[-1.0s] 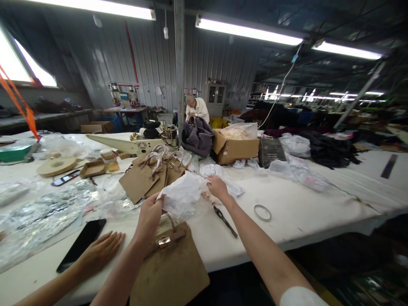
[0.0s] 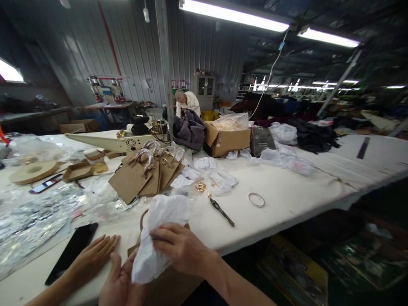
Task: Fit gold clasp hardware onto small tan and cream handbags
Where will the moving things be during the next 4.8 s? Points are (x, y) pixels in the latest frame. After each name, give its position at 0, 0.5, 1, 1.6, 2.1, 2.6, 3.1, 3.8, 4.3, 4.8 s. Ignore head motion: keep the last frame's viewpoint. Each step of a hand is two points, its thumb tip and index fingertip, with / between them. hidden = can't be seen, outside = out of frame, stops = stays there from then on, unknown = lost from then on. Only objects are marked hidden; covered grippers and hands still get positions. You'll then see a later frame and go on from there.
white tissue wrapper: (159, 234) (147, 264) (146, 270) (159, 273) (222, 176) (212, 223) (208, 231) (216, 232) stops
left hand: (134, 250)/(136, 239) (100, 238)/(107, 223) (145, 281)/(145, 262) (110, 242)/(118, 239) unknown
right hand: (160, 257)/(149, 250) (150, 294)/(137, 279) (159, 267)/(153, 246) (145, 300)/(156, 280) (220, 171)/(221, 176) (205, 214)/(205, 211) (201, 219)/(200, 225) (203, 227)/(206, 230) stops

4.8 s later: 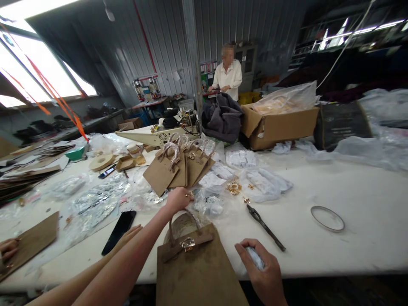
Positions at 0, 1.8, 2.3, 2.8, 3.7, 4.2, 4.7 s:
white tissue wrapper: (255, 258) outside hidden hidden hidden hidden hidden
small gold strap fitting: hidden hidden hidden hidden (187, 197) (185, 186) (183, 182)
right hand: (239, 247)/(241, 250) outside outside (317, 239)/(322, 229) (189, 198)/(189, 197) (184, 181)/(185, 179) (177, 186)/(183, 180)

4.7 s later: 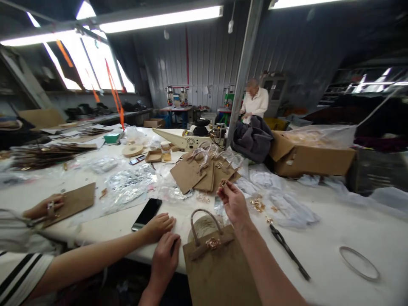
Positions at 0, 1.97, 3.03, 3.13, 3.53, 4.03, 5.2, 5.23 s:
tan handbag panel with handle and cream back: (220, 272) (220, 272) (220, 272) (220, 272) (220, 272) (220, 272) (219, 288) (219, 289)
small gold strap fitting: (222, 184) (255, 201) (258, 199) (253, 196) (249, 194) hidden hidden hidden
left hand: (177, 241)/(180, 241) (178, 209)/(175, 216) unknown
right hand: (219, 186)/(220, 183) (255, 209)/(254, 197) (257, 197)/(254, 198) (256, 198)/(253, 199) (256, 198)/(252, 198) (229, 216)/(227, 204) (233, 252)/(222, 243) (232, 257)/(220, 249)

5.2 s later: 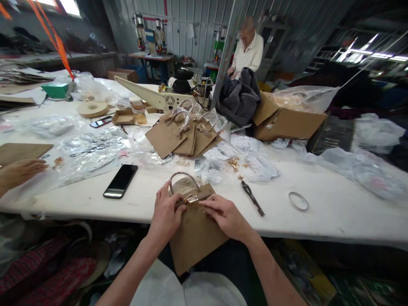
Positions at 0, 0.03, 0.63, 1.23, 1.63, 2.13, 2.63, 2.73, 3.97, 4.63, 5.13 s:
tan handbag panel with handle and cream back: (195, 229) (195, 230) (195, 226) (194, 232) (191, 232) (190, 230) (195, 228) (191, 228) (194, 227) (187, 226) (181, 221)
small gold strap fitting: hidden hidden hidden hidden hidden hidden hidden hidden hidden (186, 153) (186, 170)
left hand: (182, 204)/(184, 201) (183, 203)/(184, 202) (168, 205)/(166, 198) (164, 210)/(163, 215) (165, 216)/(168, 207) (165, 208)/(167, 202) (163, 209)/(167, 203) (162, 209)/(165, 204) (173, 206)/(173, 202) (166, 209)/(169, 204) unknown
right hand: (208, 205)/(199, 199) (207, 209)/(196, 204) (203, 197)/(202, 192) (172, 209)/(168, 203) (170, 208)/(165, 206) (168, 207)/(167, 213) (171, 208)/(168, 213) (170, 209)/(167, 213) (190, 145)/(191, 147) (182, 149)/(184, 148) unknown

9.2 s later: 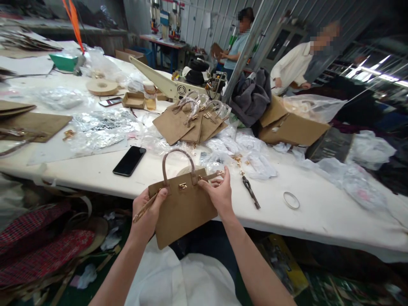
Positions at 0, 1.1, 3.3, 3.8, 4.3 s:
tan handbag panel with handle and cream back: (184, 208) (182, 205) hidden hidden (273, 224)
right hand: (202, 180)/(225, 166) (197, 195)/(199, 185) unknown

